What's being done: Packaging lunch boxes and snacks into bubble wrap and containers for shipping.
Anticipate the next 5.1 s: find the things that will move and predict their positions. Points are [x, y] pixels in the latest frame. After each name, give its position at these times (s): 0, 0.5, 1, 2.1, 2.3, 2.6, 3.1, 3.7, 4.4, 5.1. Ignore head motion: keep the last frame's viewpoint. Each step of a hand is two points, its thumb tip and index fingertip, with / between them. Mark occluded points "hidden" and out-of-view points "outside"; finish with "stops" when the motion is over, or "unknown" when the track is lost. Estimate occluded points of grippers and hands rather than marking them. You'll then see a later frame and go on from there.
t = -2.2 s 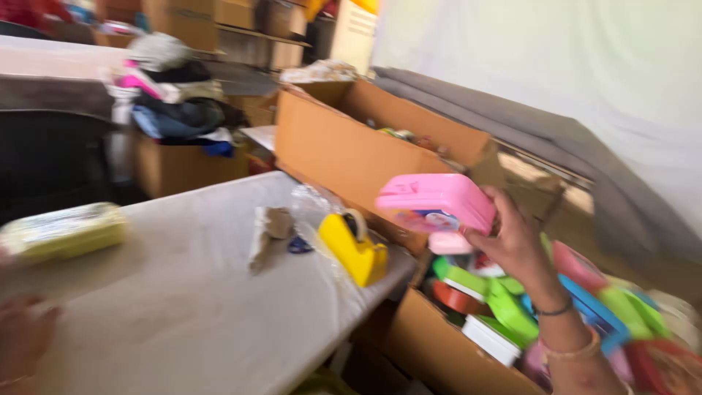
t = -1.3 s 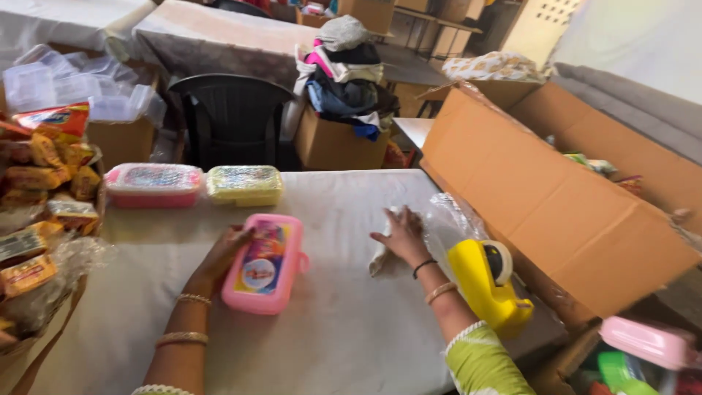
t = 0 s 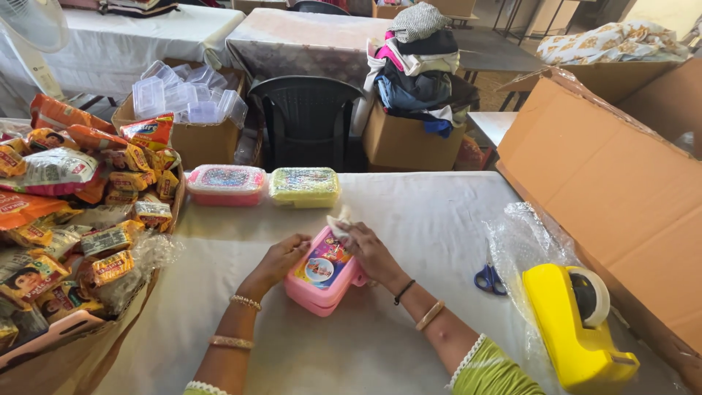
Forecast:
pink lunch box with cartoon lid: [324, 270] [337, 263] [316, 263] [331, 257] [350, 275] [337, 262] [330, 253] [333, 251] [335, 254] [355, 264]
white wiping cloth: [341, 225] [379, 264] [379, 263] [405, 216] [358, 222] [378, 216] [345, 279] [314, 310] [478, 266] [478, 266]
left hand: [312, 246]/[313, 237] [331, 285]/[337, 236] [314, 256]/[310, 235] [276, 224]/[287, 227] [295, 234]/[308, 229] [288, 228]/[296, 241] [279, 228]/[289, 237] [279, 229]/[286, 242] [286, 228]/[285, 231] [326, 237]/[305, 217]
right hand: [343, 241]/[337, 226] [369, 223]/[360, 224] [354, 229]/[346, 231] [365, 221]/[380, 217] [333, 260]/[328, 227] [363, 243]/[352, 226] [333, 280]/[329, 267] [308, 304]/[307, 298] [423, 245]/[441, 234] [378, 236]/[373, 235]

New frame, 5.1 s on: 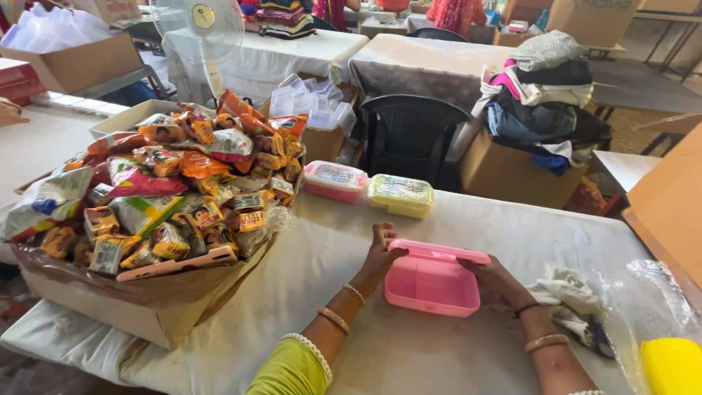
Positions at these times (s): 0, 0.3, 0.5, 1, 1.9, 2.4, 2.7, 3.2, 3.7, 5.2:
white wiping cloth: [568, 298] [568, 298] [568, 298] [568, 298] [568, 298] [568, 298] [568, 298] [568, 298] [550, 290] [512, 274]
pink and green snack packet: [227, 145] [227, 145] [227, 145] [227, 145] [236, 144] [214, 140] [246, 120] [339, 175] [424, 220] [415, 212]
left hand: [407, 247]/[390, 225] [397, 252]/[396, 225] [383, 258]/[390, 235] [269, 147]/[273, 129] [245, 168]/[234, 163] [245, 153]/[239, 148] [232, 113]/[228, 121] [304, 152]/[305, 147] [393, 183]/[392, 183] [383, 182]/[381, 182]
right hand: [461, 258]/[455, 257] [465, 269]/[456, 260] [464, 271]/[455, 264] [457, 270]/[450, 266] [457, 268]/[450, 263] [456, 266]/[448, 262] [457, 266]/[449, 259] [474, 274]/[463, 247] [526, 273]/[528, 255] [533, 273]/[531, 254]

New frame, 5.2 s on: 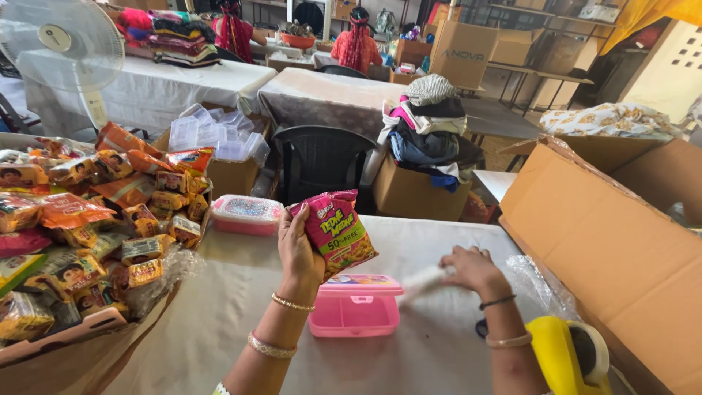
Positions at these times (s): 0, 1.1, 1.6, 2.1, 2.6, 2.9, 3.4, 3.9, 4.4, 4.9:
pink lunch box with cartoon lid: [354, 307] [354, 307] [349, 289] stops
white wiping cloth: [426, 281] [472, 293] stops
pink and green snack packet: [336, 233] [357, 319] [362, 298] [357, 295] [356, 296] [354, 296] [357, 296] [356, 294] stops
left hand: [302, 206]/[300, 206] [326, 299]/[339, 262] [323, 251]/[328, 250] [333, 293]/[331, 291] [323, 314]/[339, 285] [337, 313]/[347, 286] [341, 305]/[343, 284] [337, 302]/[340, 284] [333, 294]/[337, 279] [330, 296]/[333, 281]
right hand: [442, 277]/[439, 261] [381, 312]/[371, 286] [374, 279]/[367, 274] [367, 277]/[362, 274] [378, 299]/[363, 277] [376, 297]/[367, 277] [378, 304]/[366, 276] [376, 297]/[365, 276] [383, 293]/[370, 282] [389, 293]/[397, 292]

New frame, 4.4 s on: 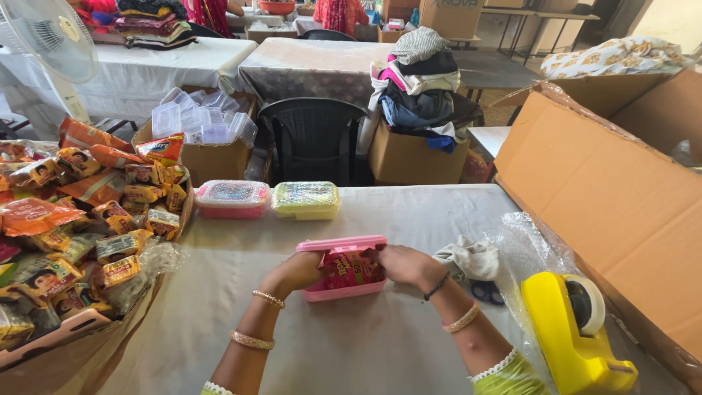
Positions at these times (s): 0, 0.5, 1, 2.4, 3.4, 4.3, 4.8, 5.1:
white wiping cloth: [469, 259] [469, 259] [469, 259] [469, 259] [429, 263] [367, 197] [417, 214] [457, 256]
orange snack packet: [95, 188] [95, 188] [95, 188] [106, 190] [233, 180] [365, 254] [340, 235] [334, 271]
left hand: [331, 272]/[334, 257] [327, 274]/[330, 259] [296, 255]/[304, 258] [94, 192]/[99, 172] [210, 162]/[209, 161] [351, 233]/[353, 239] [325, 207]/[326, 215] [335, 233]/[334, 230]
right hand: [381, 266]/[367, 256] [384, 266]/[394, 264] [380, 261]/[370, 232] [385, 255]/[377, 242] [428, 267]/[426, 241] [380, 211]/[361, 207] [416, 199]/[425, 213] [392, 263]/[387, 229]

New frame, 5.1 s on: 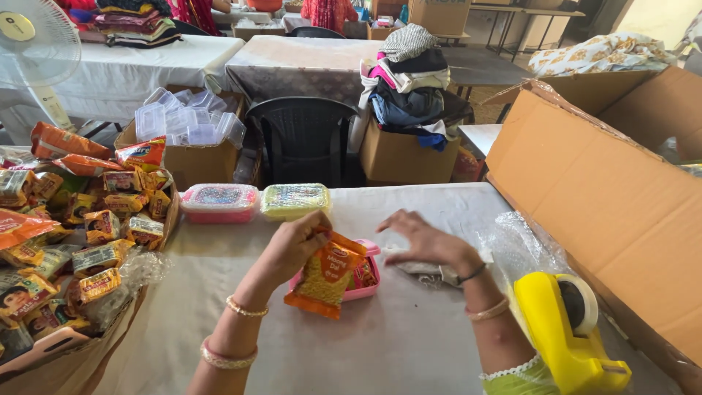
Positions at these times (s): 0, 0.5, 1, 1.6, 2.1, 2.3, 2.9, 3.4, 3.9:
pink and green snack packet: [363, 275] [363, 275] [363, 275] [363, 275] [363, 275] [359, 268] [348, 272] stops
orange snack packet: [327, 275] [328, 291] [325, 280] [327, 269] [321, 274] [318, 273] [318, 280] hidden hidden
left hand: [327, 234]/[326, 231] [327, 261]/[332, 258] [322, 267]/[317, 249] [329, 288]/[329, 258] [320, 277]/[321, 255] [316, 272]/[317, 258] [311, 272]/[319, 259] [318, 278]/[322, 261] [324, 278]/[327, 263]
right hand: [386, 264]/[380, 229] [372, 234]/[368, 229] [370, 232]/[367, 228] [371, 234]/[368, 228] [370, 244]/[387, 240] [369, 260]/[382, 272] [361, 277]/[355, 253] [366, 272]/[348, 256] [368, 281]/[349, 255]

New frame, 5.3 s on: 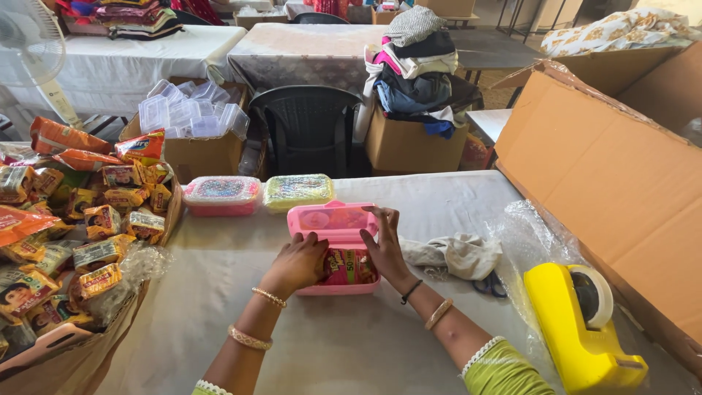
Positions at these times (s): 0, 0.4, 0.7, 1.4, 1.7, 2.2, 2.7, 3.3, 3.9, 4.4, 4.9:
pink lunch box with cartoon lid: [335, 249] [335, 249] [336, 247] [337, 249] [335, 251] [335, 250] [335, 251] [336, 249] [335, 264] [336, 256] [336, 256]
small yellow biscuit packet: [102, 221] [102, 221] [102, 221] [102, 221] [118, 203] [146, 173] [314, 273] stops
left hand: [325, 269]/[323, 246] [322, 276]/[324, 249] [324, 271]/[325, 248] [290, 241]/[282, 231] [143, 191]/[133, 183] [176, 196]/[166, 188] [319, 261]/[323, 259] [322, 276]/[330, 258] [317, 280]/[319, 268] [316, 285]/[313, 274] [311, 283]/[319, 268]
right hand: [359, 230]/[366, 207] [355, 233]/[365, 207] [346, 253]/[360, 206] [347, 253]/[362, 208] [345, 255]/[361, 209] [345, 256]/[361, 210] [345, 257]/[360, 210] [346, 254]/[361, 209] [361, 240]/[365, 237] [329, 257]/[311, 242] [323, 250]/[323, 246]

